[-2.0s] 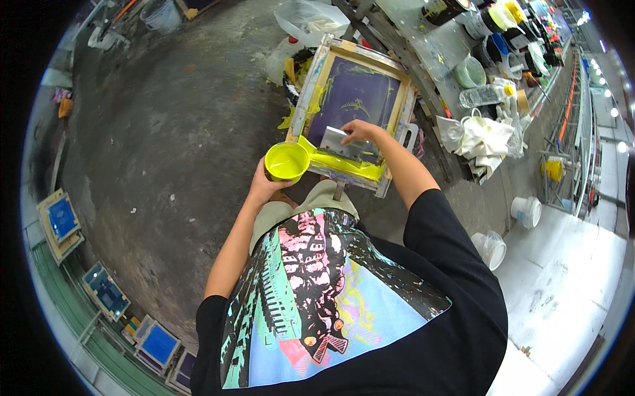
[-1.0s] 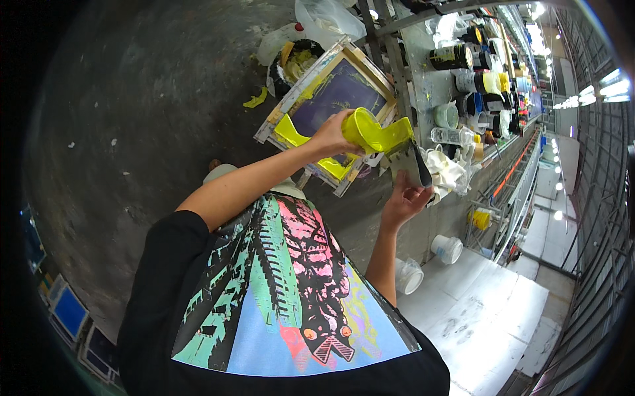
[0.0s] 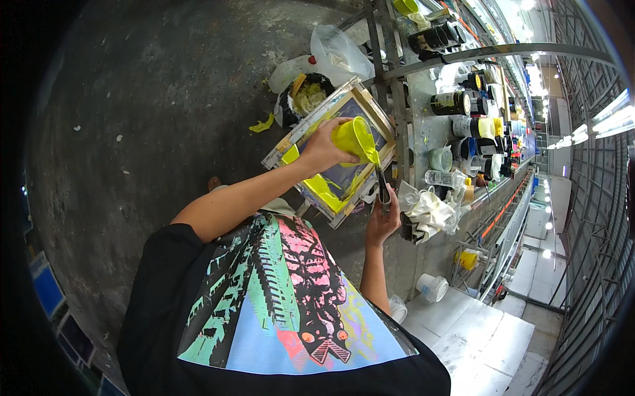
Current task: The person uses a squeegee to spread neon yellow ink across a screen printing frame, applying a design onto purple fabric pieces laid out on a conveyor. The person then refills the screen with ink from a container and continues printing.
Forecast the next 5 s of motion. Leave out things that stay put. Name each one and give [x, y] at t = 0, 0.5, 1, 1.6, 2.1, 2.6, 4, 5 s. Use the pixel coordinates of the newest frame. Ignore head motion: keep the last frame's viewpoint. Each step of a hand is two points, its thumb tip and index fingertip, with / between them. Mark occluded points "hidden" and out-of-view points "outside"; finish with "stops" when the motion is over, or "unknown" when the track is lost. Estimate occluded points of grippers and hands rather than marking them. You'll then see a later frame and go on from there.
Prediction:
neon yellow ink container: [353, 139] [353, 135] [355, 158] [351, 147] [374, 134] [385, 114] [385, 159] [369, 130]
left hand: [355, 161]/[350, 121] [348, 160]/[340, 118] [348, 178]/[353, 140] [348, 166]/[349, 127] [367, 153]/[373, 113] [379, 138]/[378, 93] [378, 174]/[384, 140] [363, 158]/[354, 107]
right hand: [379, 199]/[390, 187] [382, 200]/[391, 191] [394, 199]/[405, 192] [394, 199]/[405, 192] [384, 194]/[396, 186] [385, 189]/[392, 184] [395, 188]/[387, 191] [390, 185]/[383, 182]

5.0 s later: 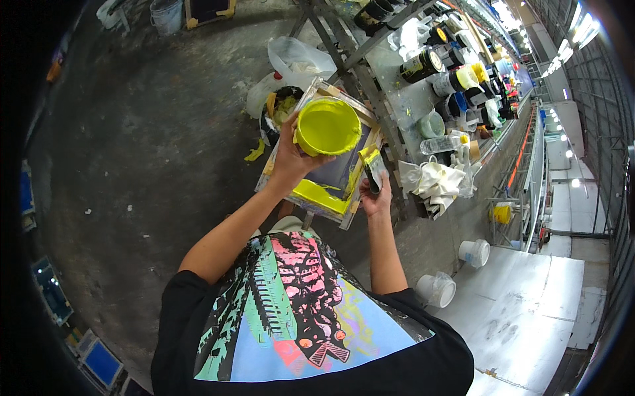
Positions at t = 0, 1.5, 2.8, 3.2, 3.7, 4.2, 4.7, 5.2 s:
neon yellow ink container: [327, 129] [240, 164] [262, 184] [279, 178] [341, 164] [349, 145] [337, 140] [326, 141]
metal-handled squeegee: [372, 168] [295, 173] [309, 179] [322, 178] [388, 166] [394, 167] [383, 171] [390, 162]
left hand: [331, 158]/[305, 112] [251, 192]/[221, 151] [267, 204]/[250, 173] [275, 197]/[272, 162] [341, 187]/[336, 149] [361, 168]/[345, 133] [348, 164]/[327, 126] [327, 165]/[312, 124]
right hand: [383, 171]/[376, 170] [306, 175]/[297, 174] [312, 180]/[310, 168] [331, 173]/[326, 170] [389, 186]/[407, 176] [388, 187]/[404, 179] [386, 187]/[392, 173] [391, 179]/[402, 172]

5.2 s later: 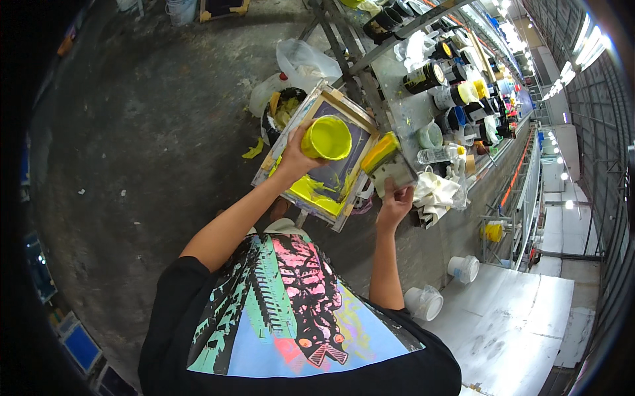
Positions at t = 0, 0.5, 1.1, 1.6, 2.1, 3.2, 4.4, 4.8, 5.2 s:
neon yellow ink container: [327, 139] [331, 138] [341, 115] [331, 104] [330, 132] [263, 123] [263, 126] stops
metal-handled squeegee: [388, 164] [383, 158] [372, 156] [369, 158] [366, 166] [322, 135] [327, 201] [335, 209] [316, 201]
left hand: [326, 163]/[314, 121] [334, 161]/[323, 121] [344, 139]/[335, 96] [339, 129]/[321, 87] [333, 153]/[321, 116] [274, 145]/[253, 118] [272, 146]/[254, 120] stops
right hand: [387, 181]/[399, 175] [385, 173]/[399, 164] [374, 171]/[384, 167] [379, 166]/[382, 163] [368, 176]/[361, 176] [333, 143]/[328, 133] [335, 216]/[329, 202] [346, 221]/[337, 211] [327, 215]/[319, 203]

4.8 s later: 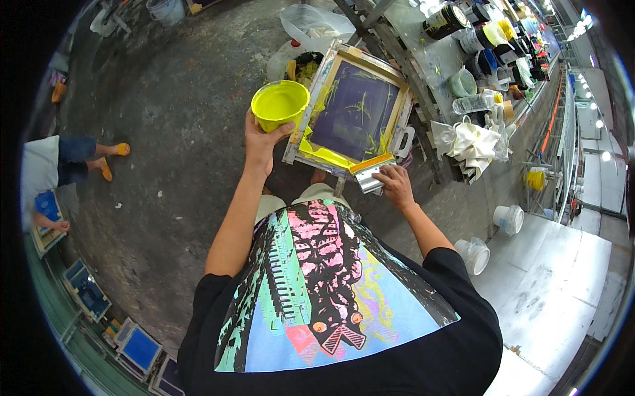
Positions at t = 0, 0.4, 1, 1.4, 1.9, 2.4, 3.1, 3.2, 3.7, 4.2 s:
neon yellow ink container: [280, 105] [283, 106] [274, 110] [268, 114] [290, 113] [304, 134] [300, 149] [302, 150] [367, 116] [380, 89]
metal-handled squeegee: [372, 173] [351, 167] [330, 132] [319, 144] [355, 149] [351, 156] [350, 152] [351, 145] [424, 116] [428, 120]
left hand: [292, 125]/[268, 102] [295, 126]/[271, 102] [288, 129]/[263, 109] [283, 131]/[257, 112] [302, 136]/[278, 107] [308, 155]/[291, 126] [301, 170]/[288, 137] [302, 170]/[291, 137] [371, 139]/[361, 100] [389, 115]/[370, 74]
right hand: [386, 184]/[375, 175] [365, 180]/[355, 169] [336, 140]/[329, 129] [331, 147]/[320, 142] [365, 151]/[356, 150] [361, 163]/[358, 154] [356, 148]/[357, 148] [358, 139]/[354, 140] [428, 139]/[437, 128] [422, 137]/[433, 124]

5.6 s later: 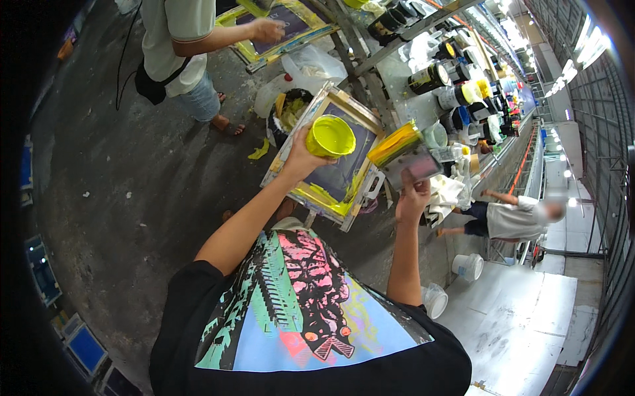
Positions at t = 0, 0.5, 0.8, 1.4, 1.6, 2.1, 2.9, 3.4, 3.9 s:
neon yellow ink container: [330, 138] [336, 137] [342, 139] [377, 142] [383, 173] [330, 208] [305, 206] [294, 174] [279, 155]
metal-handled squeegee: [405, 156] [396, 153] [394, 159] [390, 200] [390, 215] [393, 214] [358, 179] [361, 187] [326, 169]
left hand: [333, 162]/[316, 124] [342, 161]/[329, 119] [343, 160]/[336, 118] [375, 168]/[368, 119] [378, 204]/[377, 151] [319, 236]/[326, 191] [300, 231]/[299, 191] [293, 199]/[288, 163] [280, 178]/[273, 147]
right hand: [404, 174]/[410, 171] [398, 171]/[406, 162] [397, 176]/[404, 167] [388, 213]/[393, 207] [390, 222]/[394, 217] [403, 221]/[397, 218] [353, 179]/[368, 177] [350, 192]/[363, 192] [319, 180]/[331, 176]

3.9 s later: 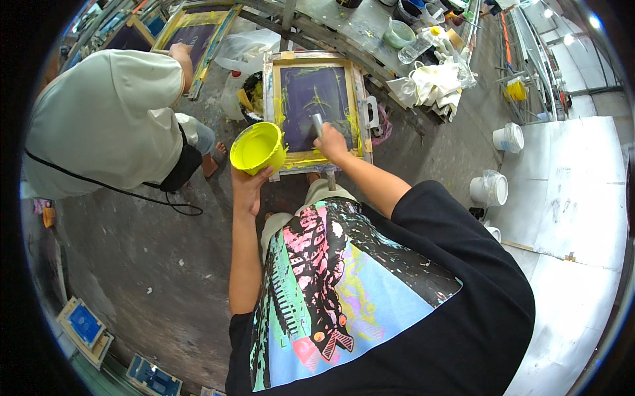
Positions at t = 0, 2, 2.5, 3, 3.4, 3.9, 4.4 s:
neon yellow ink container: [258, 149] [241, 151] [238, 156] [242, 150] [243, 152] [258, 139] [262, 144]
metal-handled squeegee: [316, 128] [313, 138] [298, 129] [297, 156] [293, 146] [332, 155] [327, 149]
left hand: [271, 169]/[249, 147] [257, 171]/[231, 149] [257, 176]/[231, 157] [260, 169]/[233, 148] [260, 172]/[234, 153] [275, 162]/[251, 140] [279, 164]/[255, 144]
right hand: [317, 141]/[325, 131] [327, 143]/[318, 135] [305, 134]/[295, 128] [306, 155]/[296, 155] [299, 145]/[292, 149] [344, 156]/[335, 152] [327, 152]/[325, 142]

